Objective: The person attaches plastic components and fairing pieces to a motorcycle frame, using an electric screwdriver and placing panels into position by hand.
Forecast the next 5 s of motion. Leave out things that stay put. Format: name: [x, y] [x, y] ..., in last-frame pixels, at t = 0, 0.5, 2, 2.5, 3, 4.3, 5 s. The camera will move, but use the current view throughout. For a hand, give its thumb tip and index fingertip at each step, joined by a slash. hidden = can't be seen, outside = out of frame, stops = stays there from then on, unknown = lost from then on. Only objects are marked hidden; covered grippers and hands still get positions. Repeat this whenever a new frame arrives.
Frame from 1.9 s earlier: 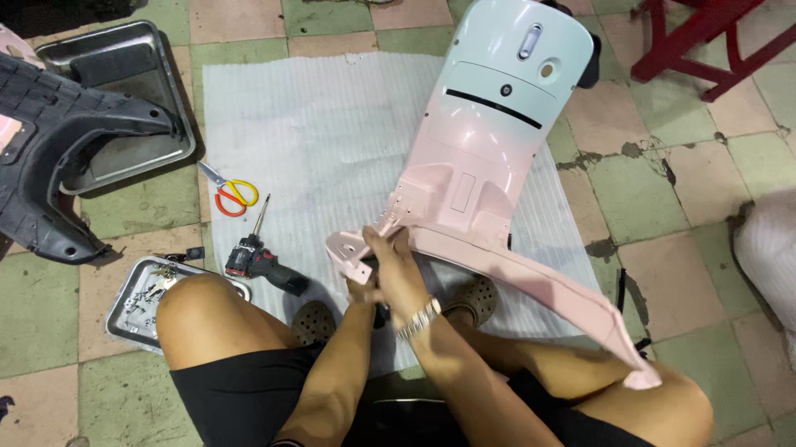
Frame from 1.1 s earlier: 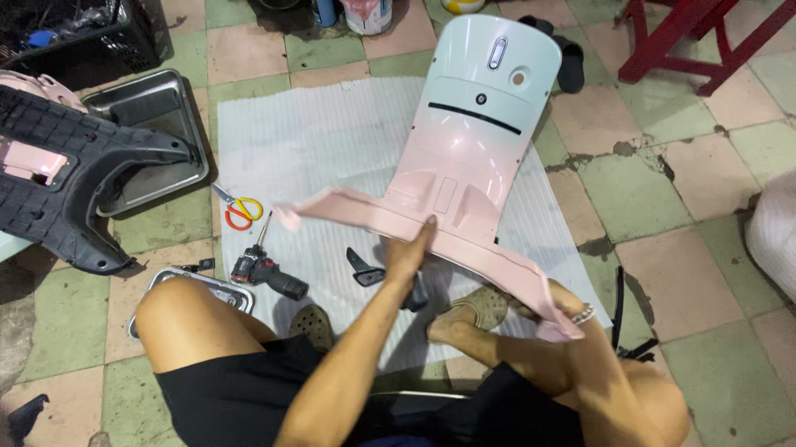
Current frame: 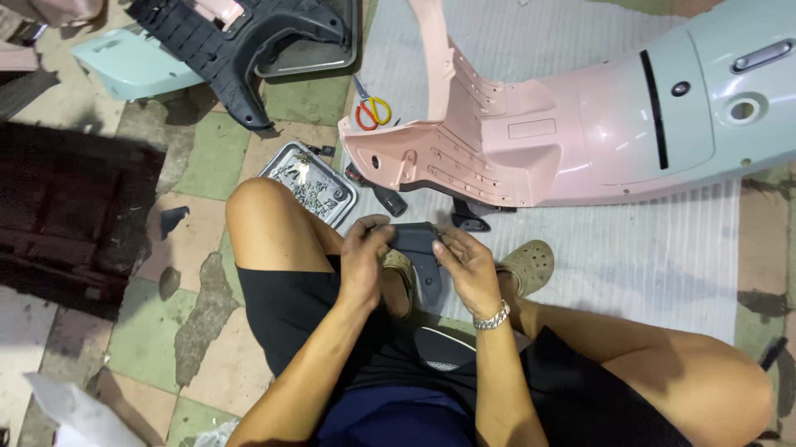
pink and mint scooter fairing panel: [529, 130] [529, 130] [529, 130] [528, 130] [528, 131] [534, 140] [540, 143]
black plastic trim cover: [419, 256] [417, 216] [382, 194] [377, 199] [400, 201] [508, 210] [458, 228]
left hand: [382, 230]/[383, 221] [368, 234]/[346, 208] [398, 224]/[378, 205] [388, 216]/[372, 211] [390, 199]/[386, 198] [441, 257]/[429, 238] [440, 269]/[433, 250]
right hand: [434, 247]/[435, 226] [438, 218]/[430, 208] [411, 208]/[393, 182] [397, 204]/[405, 180] [411, 236]/[426, 184] [500, 240]/[504, 213] [459, 253]/[471, 215]

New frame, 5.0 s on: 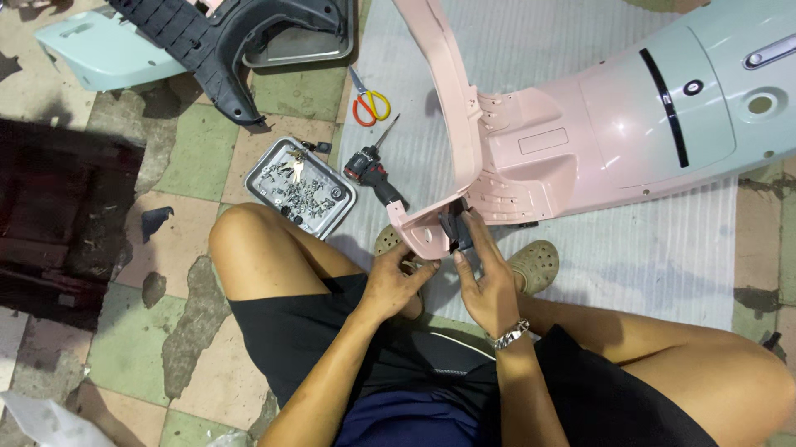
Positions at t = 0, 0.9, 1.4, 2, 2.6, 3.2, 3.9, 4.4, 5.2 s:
pink and mint scooter fairing panel: [541, 142] [507, 304] stops
black plastic trim cover: [456, 227] [450, 224] [473, 223] hidden hidden hidden hidden hidden hidden
black and red electric screwdriver: [372, 174] [372, 174] [372, 174] [372, 174] [399, 220] [348, 275] [342, 291] [342, 289] [348, 286]
left hand: [436, 267]/[429, 247] [438, 279]/[428, 264] [436, 289]/[426, 270] [254, 266]/[258, 261] [338, 258]/[338, 255] [348, 258]/[347, 253] [348, 238]/[342, 228] [350, 229]/[350, 227] [334, 239]/[334, 234]
right hand: [457, 253]/[470, 214] [454, 275]/[471, 215] [462, 264]/[510, 216] [390, 281]/[401, 261] [427, 238]/[442, 217] [389, 304]/[398, 293] [388, 325]/[392, 315] [388, 322]/[391, 314] [392, 320]/[396, 310]

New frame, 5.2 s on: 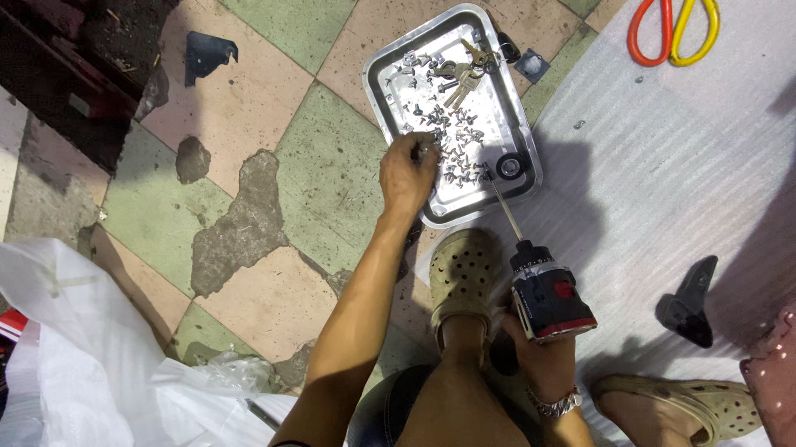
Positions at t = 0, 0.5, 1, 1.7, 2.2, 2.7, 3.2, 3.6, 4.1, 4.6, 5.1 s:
black and red electric screwdriver: [547, 298] [548, 299] [550, 302] [551, 299] [552, 296] [546, 297] [557, 313] [566, 308] [581, 331] [556, 436] outside
small silver screw: hidden hidden hidden hidden hidden [438, 126] [443, 165] [443, 168] [446, 164] outside outside
left hand: [433, 149]/[432, 139] [415, 103]/[397, 77] [415, 103]/[404, 85] [426, 152]/[422, 132] [395, 148]/[398, 139] [437, 134]/[435, 126] [429, 163]/[447, 154] [434, 170]/[447, 159] [432, 188]/[450, 166] outside/[378, 371] [423, 382]/[391, 325]
right hand: [503, 320]/[513, 304] [504, 320]/[515, 304] [505, 322]/[511, 307] [506, 320]/[511, 303] [505, 319]/[517, 303] [501, 323]/[513, 308] [505, 336]/[510, 317] [513, 340]/[515, 313] [512, 349]/[515, 317] [423, 399]/[431, 330] outside

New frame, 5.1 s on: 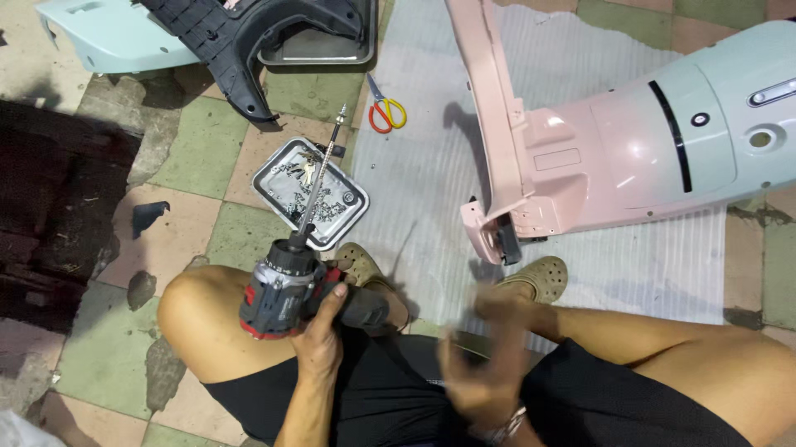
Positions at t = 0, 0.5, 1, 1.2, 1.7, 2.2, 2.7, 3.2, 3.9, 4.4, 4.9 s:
black plastic trim cover: [505, 238] [485, 232] [488, 231] [497, 230] [494, 233] [497, 238] [496, 240] [491, 249] [506, 242] [498, 245] [481, 245]
black and red electric screwdriver: [292, 292] [308, 284] [310, 281] [309, 280] [309, 281] [313, 281] [314, 281] [314, 283] [319, 284] stops
small silver screw: [343, 112] [383, 137] [385, 142] [385, 145] [383, 148] [393, 149] [395, 152] [396, 159] [394, 163] [399, 166] [403, 168]
left hand: [342, 290]/[325, 271] [350, 291]/[343, 273] [351, 291]/[341, 275] [351, 292]/[342, 276] [352, 291]/[341, 274] [357, 292]/[347, 273] [357, 292]/[346, 277] [358, 297]/[347, 280] [358, 298]/[349, 283] [362, 299]/[354, 281] [362, 301]/[357, 283]
right hand: [440, 325]/[474, 289] [473, 264]/[505, 227] [482, 262]/[504, 232] [491, 263]/[515, 234] [489, 265]/[515, 233] [488, 268]/[514, 235] [482, 266]/[514, 235] [470, 255]/[503, 237] [494, 274]/[503, 227] [477, 290]/[512, 226] [454, 250]/[501, 227]

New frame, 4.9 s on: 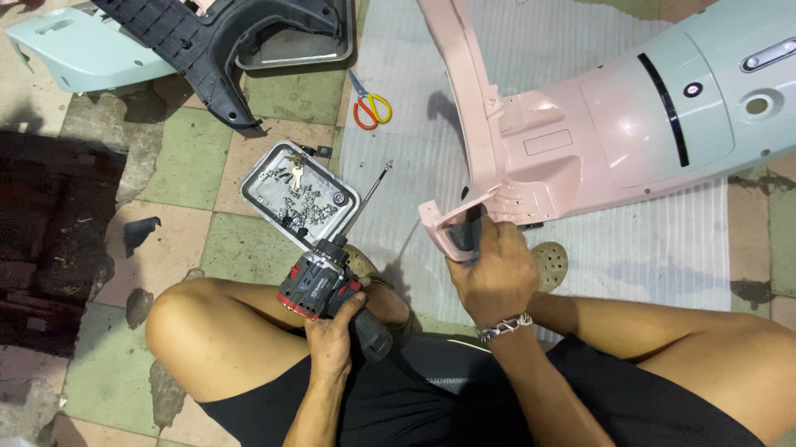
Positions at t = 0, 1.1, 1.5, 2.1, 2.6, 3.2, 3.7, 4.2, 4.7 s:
pink and mint scooter fairing panel: [546, 143] [760, 60] outside [771, 49] [772, 63] [726, 90] [652, 112] [579, 168] [551, 188]
black plastic trim cover: [466, 231] outside outside hidden hidden hidden hidden hidden [429, 270]
black and red electric screwdriver: [320, 284] [521, 226] [578, 244] [602, 327] [576, 290] [567, 296] [440, 276] [388, 289] [443, 328]
small silver screw: [389, 164] outside outside outside outside outside hidden hidden hidden
left hand: [360, 297]/[354, 281] [562, 280]/[556, 246] [623, 301]/[624, 270] [636, 340]/[638, 316] [635, 333]/[626, 311] [631, 343]/[623, 324] [493, 312]/[490, 289] [421, 292]/[424, 290] [444, 307]/[460, 322]
right hand: [445, 240]/[488, 214] outside outside outside outside outside outside [473, 308]/[497, 266] [460, 372]/[487, 338]

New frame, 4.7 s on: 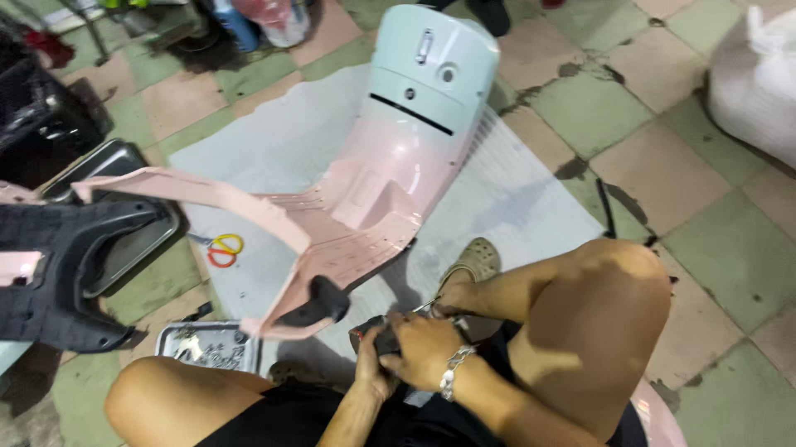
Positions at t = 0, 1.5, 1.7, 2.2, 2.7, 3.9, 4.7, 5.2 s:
pink and mint scooter fairing panel: [363, 192] [323, 180] [336, 202] [416, 148] [602, 26] outside outside outside
black plastic trim cover: [318, 304] [304, 331] [308, 356] [344, 194] [385, 11] outside outside [747, 71]
black and red electric screwdriver: [383, 339] [352, 255] [352, 255] hidden hidden hidden hidden hidden
left hand: [383, 323]/[403, 326] [309, 304]/[274, 311] [300, 328]/[291, 335] [294, 279]/[286, 278] [438, 64]/[436, 63] outside [742, 124]/[726, 135] [710, 92]/[677, 96]
right hand: [388, 363]/[401, 323] [410, 116]/[417, 82] [415, 119]/[426, 96] [524, 110]/[541, 113] outside outside outside outside

